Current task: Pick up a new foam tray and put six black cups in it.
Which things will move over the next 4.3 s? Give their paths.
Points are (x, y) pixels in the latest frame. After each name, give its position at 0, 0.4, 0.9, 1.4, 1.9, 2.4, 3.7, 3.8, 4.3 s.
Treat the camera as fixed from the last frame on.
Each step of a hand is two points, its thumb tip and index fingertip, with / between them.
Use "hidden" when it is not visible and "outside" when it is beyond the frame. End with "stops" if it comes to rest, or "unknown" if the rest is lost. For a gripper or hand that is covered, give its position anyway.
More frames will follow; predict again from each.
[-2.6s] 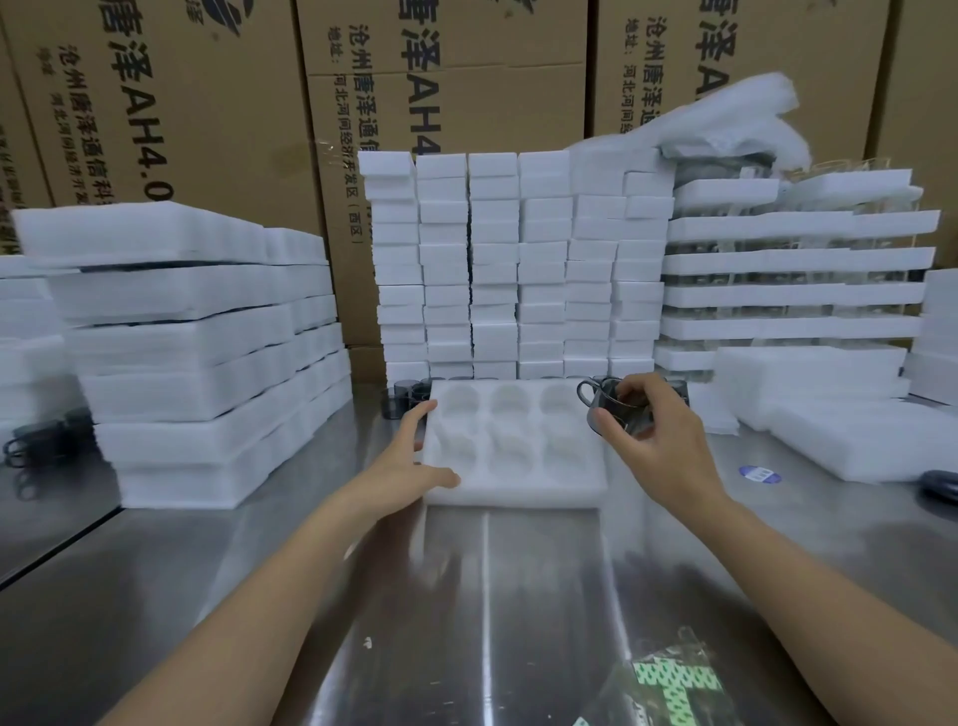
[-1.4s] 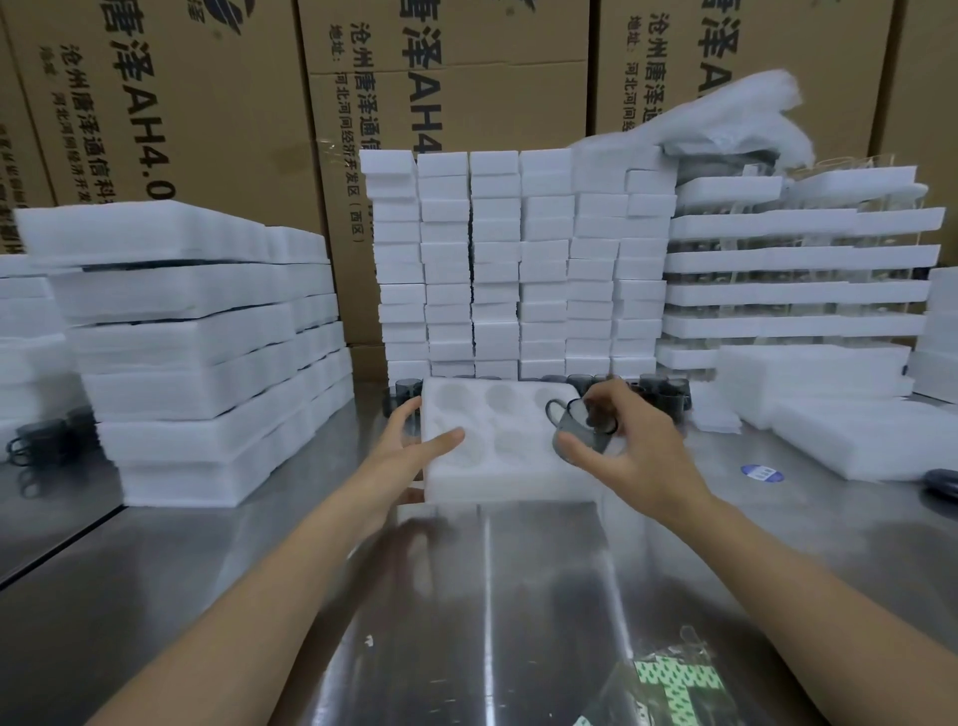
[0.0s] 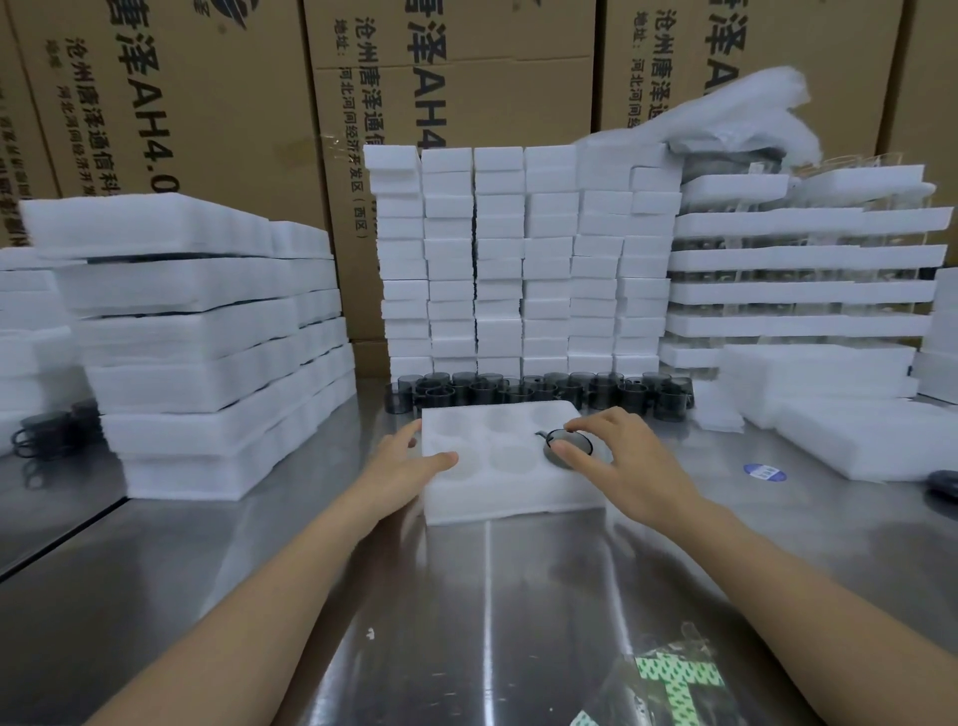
white six-slot foam tray: (509, 461) (514, 467) (517, 470) (535, 477) stops
smoky black glass cup: (569, 448) (573, 452) (569, 455) (587, 463) stops
smoky black glass cup: (436, 395) (436, 395) (436, 395) (436, 395) (440, 400) (424, 429) (529, 451) stops
left hand: (458, 448)/(436, 423) (451, 454)/(458, 443) (450, 449)/(454, 461) (447, 432)/(462, 461) (435, 406)/(437, 383) (438, 427)/(421, 413) (530, 461)/(544, 419) (530, 463)/(546, 422) (534, 462)/(551, 425)
right hand: (558, 442)/(563, 429) (557, 449)/(571, 444) (558, 445)/(568, 433) (586, 424)/(586, 435) (600, 435)/(594, 443) stops

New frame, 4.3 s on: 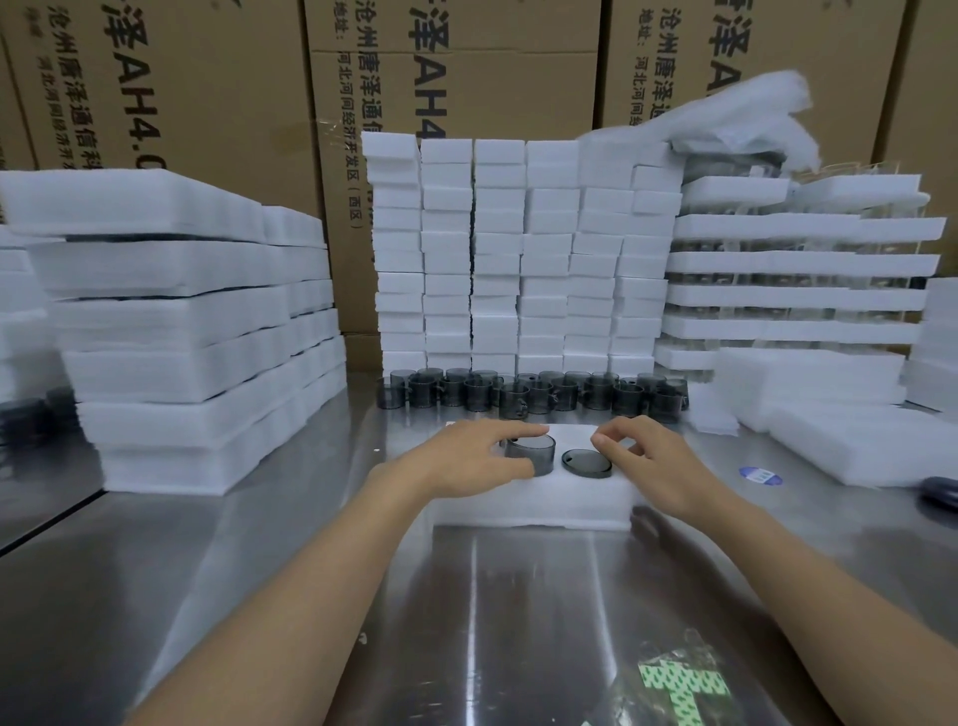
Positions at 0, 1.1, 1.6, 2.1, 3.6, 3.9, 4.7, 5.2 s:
smoky black glass cup: (666, 404) (666, 404) (666, 404) (666, 404) (645, 409) (580, 374) (474, 427) (474, 445)
left hand: (533, 462)/(550, 424) (544, 450)/(544, 436) (472, 395)/(476, 391) (434, 454)/(419, 433) (439, 449)/(428, 434) (446, 392)/(445, 353) (471, 443)/(475, 407) (471, 457)/(473, 426)
right hand: (595, 435)/(592, 446) (598, 440)/(592, 446) (618, 429)/(611, 424) (645, 449)/(648, 437) (628, 425)/(660, 427) (568, 401)/(598, 389) (528, 408)/(519, 378) (519, 428)/(514, 409)

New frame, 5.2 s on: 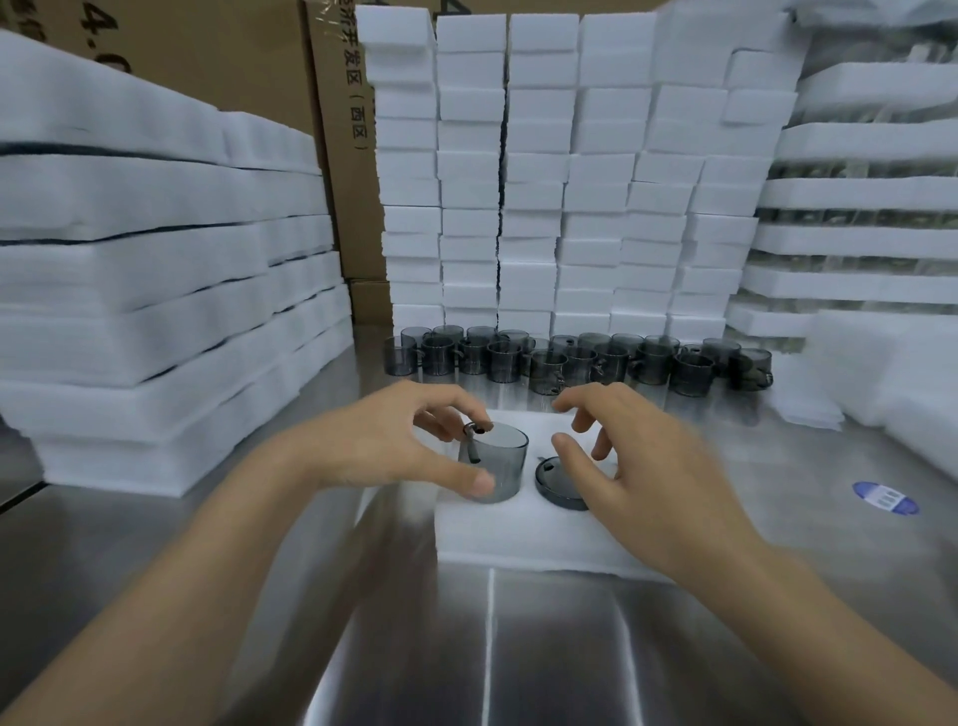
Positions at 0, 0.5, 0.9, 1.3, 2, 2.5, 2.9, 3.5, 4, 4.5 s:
smoky black glass cup: (495, 460) (490, 470) (488, 476) (502, 480) stops
smoky black glass cup: (546, 374) (546, 374) (546, 374) (546, 374) (553, 387) (554, 377) (571, 355) (556, 321) (554, 331) (578, 310)
left hand: (489, 486)/(495, 428) (495, 478)/(496, 441) (499, 486)/(492, 453) (505, 428)/(517, 402) (501, 419)/(514, 399) (561, 415)/(544, 338) (574, 399)/(549, 311) (568, 375)/(519, 278) (560, 358)/(524, 288) (528, 366)/(538, 297)
right hand: (559, 439)/(553, 408) (558, 438)/(555, 414) (555, 440)/(555, 423) (551, 418)/(563, 434) (568, 382)/(564, 389) (576, 411)/(577, 382) (603, 396)/(628, 382) (620, 388)/(609, 379) (610, 385)/(608, 352) (611, 370)/(604, 367)

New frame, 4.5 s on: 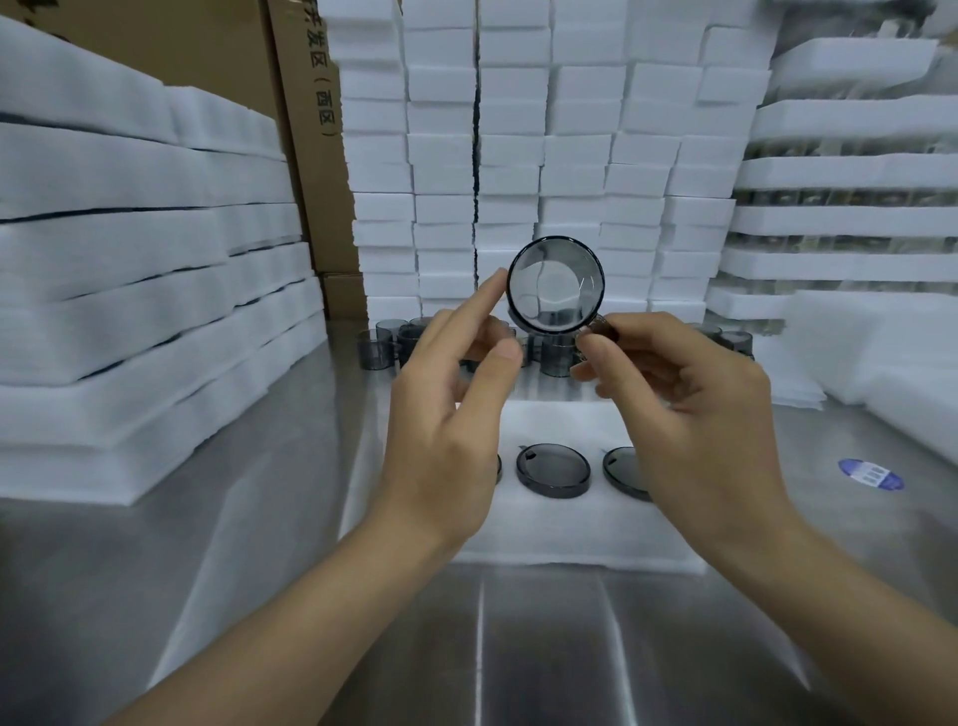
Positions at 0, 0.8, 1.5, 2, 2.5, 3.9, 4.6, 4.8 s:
smoky black glass cup: (555, 284) (545, 306) (536, 336) (551, 364) (549, 366) (546, 365) (549, 391) (610, 338)
left hand: (503, 343)/(512, 271) (525, 336)/(500, 286) (536, 381)/(509, 280) (531, 402)/(525, 305) (535, 410)/(531, 326) (539, 404)/(525, 334) (538, 394)/(533, 334) (476, 372)/(473, 337)
right hand: (592, 346)/(586, 343) (592, 351)/(583, 330) (564, 389)/(579, 292) (567, 409)/(573, 329) (563, 414)/(573, 332) (558, 411)/(573, 320) (550, 396)/(554, 379) (621, 343)/(623, 343)

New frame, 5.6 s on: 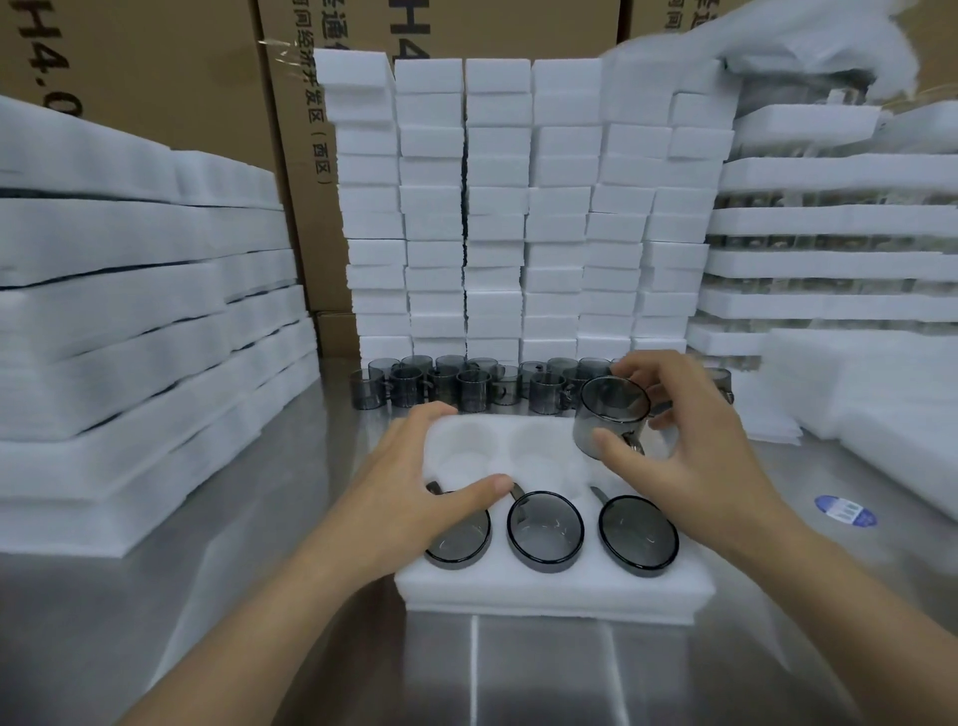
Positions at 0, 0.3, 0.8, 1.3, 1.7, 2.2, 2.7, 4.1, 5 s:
smoky black glass cup: (611, 416) (621, 431) (616, 436) (614, 441) (610, 446) (601, 461) stops
smoky black glass cup: (656, 392) (656, 392) (656, 392) (656, 392) (656, 392) (656, 392) (656, 392) (640, 357) (496, 366)
left hand: (508, 480)/(465, 409) (504, 478)/(463, 414) (502, 478)/(464, 419) (501, 478)/(465, 424) (499, 475)/(464, 426) (476, 452)/(469, 443) (453, 433)/(462, 445) (477, 430)/(474, 383) (515, 401)/(468, 325)
right hand: (595, 438)/(608, 383) (604, 455)/(596, 394) (597, 461)/(589, 401) (600, 468)/(582, 416) (587, 459)/(584, 412) (583, 467)/(577, 426) (653, 425)/(639, 431) (631, 390)/(635, 383) (540, 441)/(545, 365)

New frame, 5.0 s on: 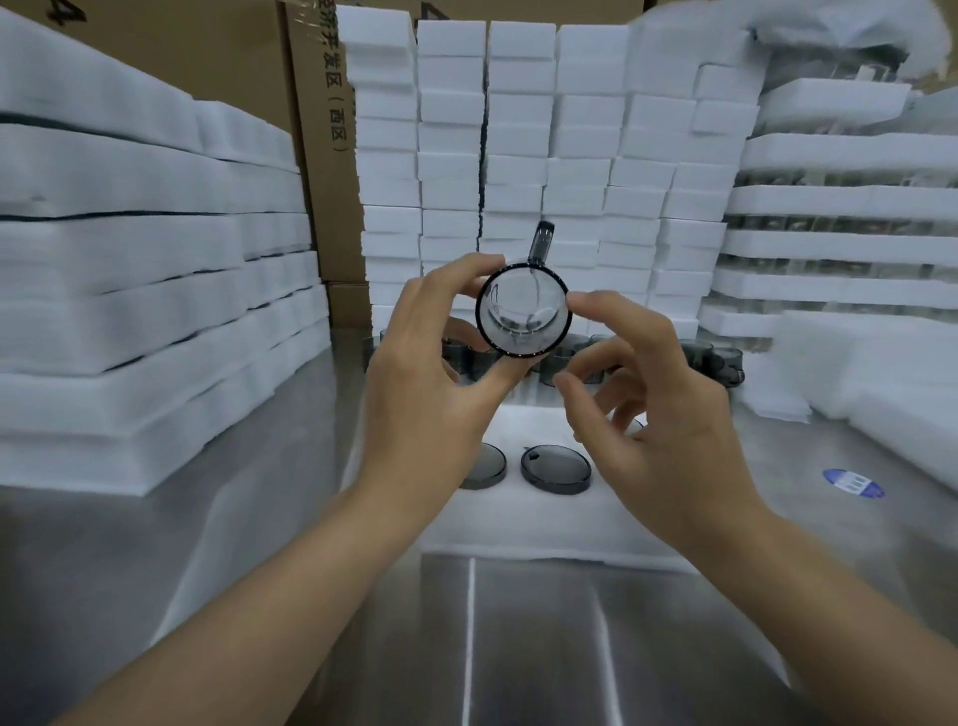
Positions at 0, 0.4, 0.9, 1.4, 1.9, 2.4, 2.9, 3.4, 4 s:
smoky black glass cup: (524, 308) (526, 297) (537, 318) (550, 344) (561, 358) (551, 377) (543, 379) (553, 372) (649, 340)
left hand: (540, 347)/(499, 265) (535, 307)/(545, 324) (502, 290)/(577, 366) (520, 348)/(564, 349) (528, 395)/(528, 314) (538, 410)/(536, 328) (550, 415)/(531, 332) (539, 405)/(525, 336) (527, 430)/(460, 354)
right hand: (563, 387)/(576, 305) (564, 386)/(584, 291) (571, 365)/(593, 308) (564, 395)/(589, 311) (589, 399)/(596, 312) (569, 414)/(575, 336) (570, 416)/(576, 343) (572, 411)/(580, 336) (607, 354)/(632, 364)

